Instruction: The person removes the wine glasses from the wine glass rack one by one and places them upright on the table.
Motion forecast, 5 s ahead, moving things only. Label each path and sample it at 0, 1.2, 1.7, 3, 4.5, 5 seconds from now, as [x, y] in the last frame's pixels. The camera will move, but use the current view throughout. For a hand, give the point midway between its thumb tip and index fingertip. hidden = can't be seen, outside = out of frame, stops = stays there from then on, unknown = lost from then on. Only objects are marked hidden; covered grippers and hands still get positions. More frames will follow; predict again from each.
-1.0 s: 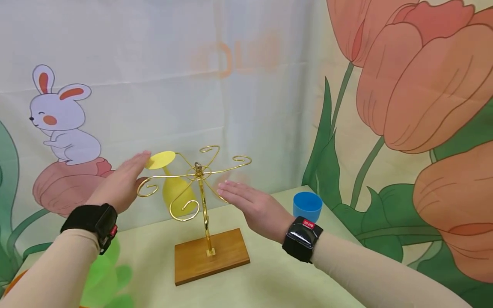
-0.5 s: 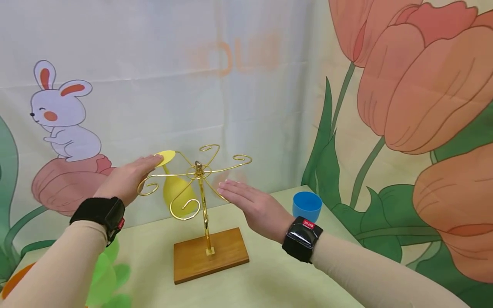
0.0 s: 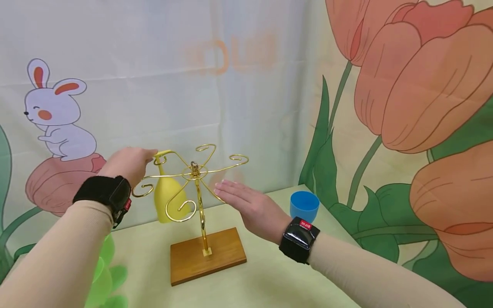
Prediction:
yellow plastic wine glass: [167, 190] [156, 195] [139, 217] [203, 299] hidden [198, 287]
left hand: [159, 157] [149, 166] [128, 183] [171, 265] unknown
right hand: [223, 193] [220, 192] [220, 192] [234, 195] [201, 270] [199, 277]

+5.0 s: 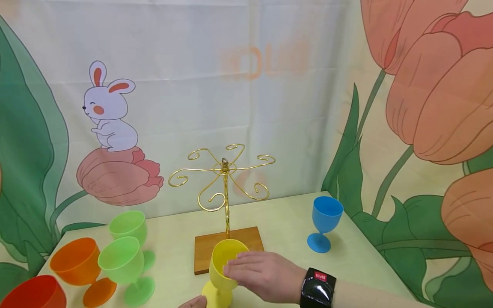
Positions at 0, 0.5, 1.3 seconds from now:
yellow plastic wine glass: [224, 275] [229, 272] [299, 244]
right hand: [227, 265] [238, 265] [289, 236]

